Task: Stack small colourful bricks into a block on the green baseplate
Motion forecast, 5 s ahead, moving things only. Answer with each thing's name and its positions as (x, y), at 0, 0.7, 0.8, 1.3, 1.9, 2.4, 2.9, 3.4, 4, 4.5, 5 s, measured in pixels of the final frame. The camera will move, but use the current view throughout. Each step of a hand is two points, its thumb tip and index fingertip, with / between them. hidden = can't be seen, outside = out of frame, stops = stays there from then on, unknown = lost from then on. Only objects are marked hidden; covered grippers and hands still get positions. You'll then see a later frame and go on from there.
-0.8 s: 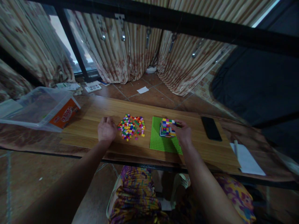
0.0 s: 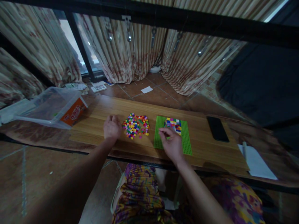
small orange brick: hidden hidden (147, 131) (147, 134) (181, 125) (176, 125) (177, 124) (177, 125) (176, 124) hidden hidden
right hand: (161, 132)/(158, 131) (143, 137)/(141, 137) (146, 135)/(143, 134) (146, 133)/(144, 133) (182, 126)/(180, 125) (177, 124)/(176, 125) (177, 125)/(177, 124) (176, 123)/(178, 122) (175, 122)/(178, 121) (175, 129)/(173, 127) (148, 134)/(146, 134)

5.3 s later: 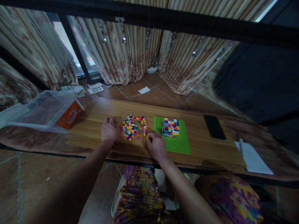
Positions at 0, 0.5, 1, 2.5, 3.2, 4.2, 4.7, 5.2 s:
small yellow brick: (147, 137) (149, 141) (153, 141) (172, 127) (173, 127) hidden hidden hidden
right hand: (149, 139)/(146, 139) (151, 142)/(148, 144) (155, 141)/(153, 144) (174, 127)/(171, 130) (175, 128)/(170, 130) (144, 134)/(143, 133) (148, 135)/(144, 135) (148, 133)/(145, 134)

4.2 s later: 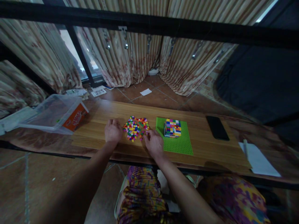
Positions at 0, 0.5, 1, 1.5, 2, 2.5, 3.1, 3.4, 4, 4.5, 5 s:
small light pink brick: hidden hidden hidden (147, 133) (160, 138) (176, 127) (173, 126) (177, 126) (174, 127) (176, 125) hidden
right hand: (146, 135)/(146, 134) (150, 136)/(147, 136) (151, 134)/(147, 135) (146, 134)/(144, 133) (158, 139)/(158, 138) (177, 128)/(175, 128) (175, 126)/(172, 128) (179, 128)/(176, 127) (178, 131)/(172, 127) (180, 131)/(175, 126) (155, 145)/(150, 143)

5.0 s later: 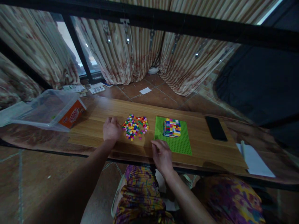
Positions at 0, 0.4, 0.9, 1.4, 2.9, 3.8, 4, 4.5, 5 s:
small magenta brick: (140, 138) (140, 138) (141, 141) (157, 143) (175, 129) hidden hidden hidden hidden
small pale pink brick: hidden hidden hidden hidden hidden hidden hidden (143, 133) (153, 139)
right hand: (154, 144)/(149, 142) (140, 140)/(140, 138) (142, 141)/(139, 142) (159, 142)/(156, 142) (177, 129)/(173, 130) (158, 147)/(153, 146) (151, 140)/(147, 140) (144, 133)/(142, 135) (156, 143)/(151, 140)

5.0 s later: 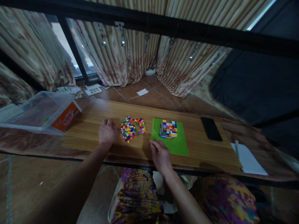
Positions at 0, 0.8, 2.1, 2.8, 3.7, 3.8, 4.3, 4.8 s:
small pale pink brick: (150, 141) (152, 148) hidden (197, 123) (175, 125) (173, 125) (172, 127) (168, 126)
left hand: (113, 125)/(114, 123) (113, 125)/(114, 123) (113, 123)/(112, 123) (114, 123)/(114, 123) (161, 126)/(161, 123) (162, 127)/(161, 123) (163, 129)/(165, 126) (164, 129)/(165, 126)
right hand: (153, 145)/(148, 142) (154, 149)/(149, 148) (164, 150)/(161, 149) (199, 123)/(195, 122) (175, 126)/(173, 126) (173, 126)/(171, 125) (173, 127)/(171, 127) (169, 127)/(167, 126)

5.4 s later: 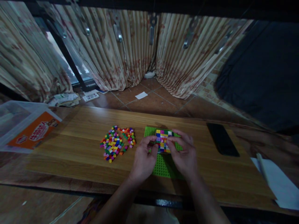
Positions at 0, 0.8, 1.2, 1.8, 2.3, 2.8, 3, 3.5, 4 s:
small bright orange brick: hidden hidden hidden hidden (139, 137) (156, 143) (158, 144) (160, 144) (168, 140)
small yellow brick: hidden hidden hidden hidden (139, 137) hidden hidden hidden (152, 141)
left hand: (157, 145)/(158, 139) (156, 145)/(158, 139) (149, 140)/(151, 136) (132, 144)/(136, 141) (140, 140)/(141, 138) (160, 146)/(156, 144) (159, 145)/(158, 144) (162, 147)/(160, 148) (154, 142)/(153, 142)
right hand: (168, 141)/(166, 141) (165, 145)/(160, 141) (170, 143)/(165, 139) (178, 141)/(174, 138) (176, 141)/(172, 138) (159, 148)/(155, 145) (160, 147)/(156, 144) (162, 145)/(159, 145) (169, 142)/(166, 139)

